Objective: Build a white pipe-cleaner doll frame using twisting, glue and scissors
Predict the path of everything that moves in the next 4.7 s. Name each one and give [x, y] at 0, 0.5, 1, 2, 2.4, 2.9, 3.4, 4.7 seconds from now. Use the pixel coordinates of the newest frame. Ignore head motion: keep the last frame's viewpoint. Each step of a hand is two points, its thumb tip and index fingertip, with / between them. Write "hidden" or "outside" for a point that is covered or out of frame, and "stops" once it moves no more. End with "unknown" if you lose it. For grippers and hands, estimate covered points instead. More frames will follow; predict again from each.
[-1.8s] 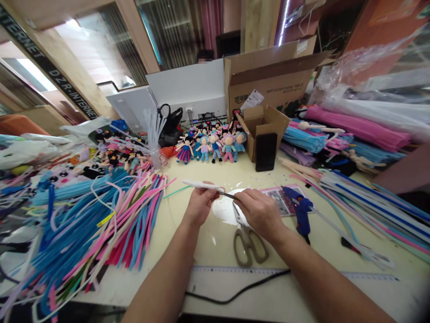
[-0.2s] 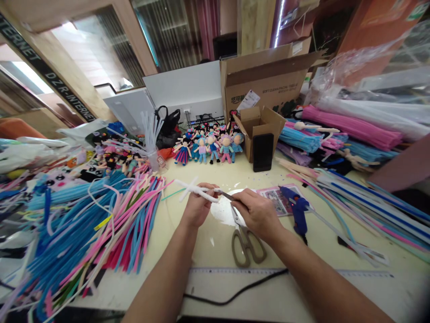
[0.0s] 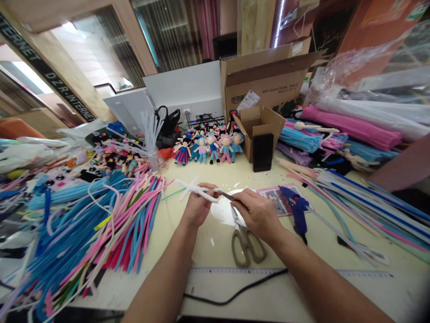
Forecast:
white pipe-cleaner doll frame: [197, 190] [196, 191] [196, 191] [198, 189] [208, 192] [208, 197] [207, 197] [208, 201]
black-handled scissors: [233, 199] [234, 200] [241, 211] [258, 219] [272, 239] stops
left hand: [214, 190]/[212, 189] [214, 191]/[211, 191] [215, 191]/[212, 191] [215, 189]/[213, 187] [227, 197]/[225, 195] [228, 203]/[226, 200] [225, 207]/[224, 203] [224, 216]/[224, 212]
right hand: [234, 202]/[232, 203] [233, 203]/[231, 204] [232, 204]/[232, 205] [249, 197]/[244, 188] [235, 200]/[232, 200] [231, 203]/[235, 207] [230, 207]/[231, 213] [227, 219]/[230, 223]

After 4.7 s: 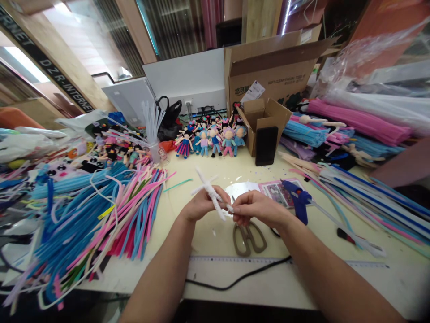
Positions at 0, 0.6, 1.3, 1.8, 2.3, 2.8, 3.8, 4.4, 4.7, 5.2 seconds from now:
white pipe-cleaner doll frame: [211, 193] [211, 193] [210, 193] [209, 193] [207, 191] [206, 184] [210, 185] [249, 182] [245, 183] [243, 183]
left hand: [227, 207]/[226, 204] [226, 208]/[226, 203] [225, 208]/[224, 204] [225, 208]/[225, 204] [224, 204]/[224, 200] [224, 192]/[223, 189] [229, 191]/[227, 189] [221, 184]/[223, 185] [214, 165]/[218, 156] [217, 156]/[218, 154]
right hand: [230, 210]/[232, 214] [232, 210]/[231, 215] [231, 210]/[232, 216] [230, 210]/[232, 216] [230, 204]/[231, 213] [236, 191]/[235, 191] [234, 192]/[235, 184] [241, 181]/[237, 184] [240, 183]/[235, 187] [238, 184]/[233, 188]

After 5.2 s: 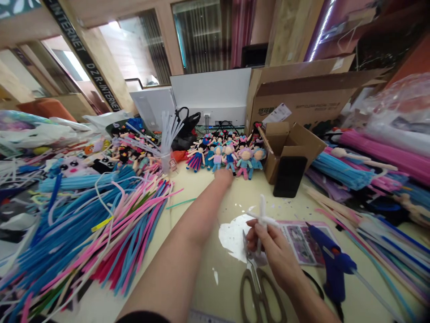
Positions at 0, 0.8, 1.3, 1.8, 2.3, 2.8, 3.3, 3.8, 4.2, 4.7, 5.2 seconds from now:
white pipe-cleaner doll frame: [261, 222] [260, 222] [258, 223] [256, 224] [254, 224] [253, 223] [256, 219] [258, 219] [256, 218] [264, 220] [245, 228]
left hand: [230, 175]/[231, 172] [226, 178]/[229, 175] [230, 177]/[232, 175] [228, 175]/[235, 168] [235, 175]/[236, 172] [228, 173]/[229, 173] [270, 134]/[272, 131] [232, 171]/[227, 173] [228, 168]/[222, 169] [239, 183]/[239, 191] [244, 217]/[239, 219]
right hand: [256, 223]/[248, 224] [254, 224]/[247, 226] [251, 226]/[245, 227] [249, 227]/[245, 229] [247, 229]/[243, 230] [248, 226]/[242, 229] [253, 222]/[245, 226] [253, 222]/[244, 225] [253, 221]/[243, 224] [263, 222]/[248, 223] [256, 222]/[241, 235]

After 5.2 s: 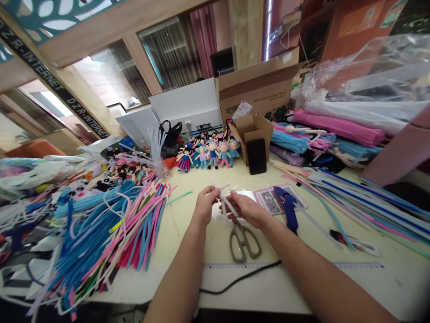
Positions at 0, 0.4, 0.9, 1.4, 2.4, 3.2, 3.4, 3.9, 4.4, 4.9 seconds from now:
white pipe-cleaner doll frame: [223, 197] [216, 196] [214, 191] [207, 190] stops
left hand: [220, 190]/[219, 193] [214, 187]/[212, 192] [216, 188]/[218, 188] [212, 186]/[210, 189] [213, 187]/[216, 188] [215, 188]/[219, 188] [215, 188]/[219, 188] [214, 188]/[217, 190] [218, 189]/[218, 194] [219, 190]/[219, 194]
right hand: [229, 191]/[221, 203] [223, 205]/[226, 208] [223, 206]/[229, 209] [221, 208]/[222, 211] [226, 197]/[219, 204] [223, 200]/[225, 206] [223, 199]/[222, 207] [220, 209]/[220, 209] [220, 210]/[223, 210] [224, 200]/[226, 204]

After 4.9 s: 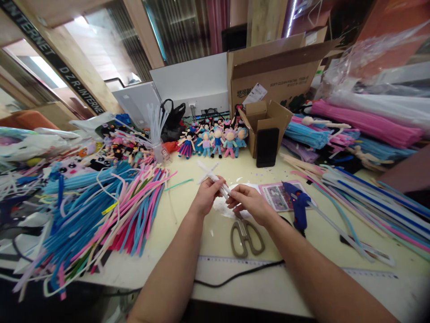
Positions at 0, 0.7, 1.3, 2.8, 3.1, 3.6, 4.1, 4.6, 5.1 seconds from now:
white pipe-cleaner doll frame: [214, 178] [214, 178] [199, 178] stops
grey-brown-handled scissors: [243, 231] [243, 231] [241, 228] [230, 202] stops
left hand: [225, 180]/[224, 184] [228, 184]/[227, 185] [216, 178]/[212, 176] stops
right hand: [229, 192]/[230, 196] [226, 195]/[231, 199] [238, 241]/[238, 220] [223, 203]/[221, 195] stops

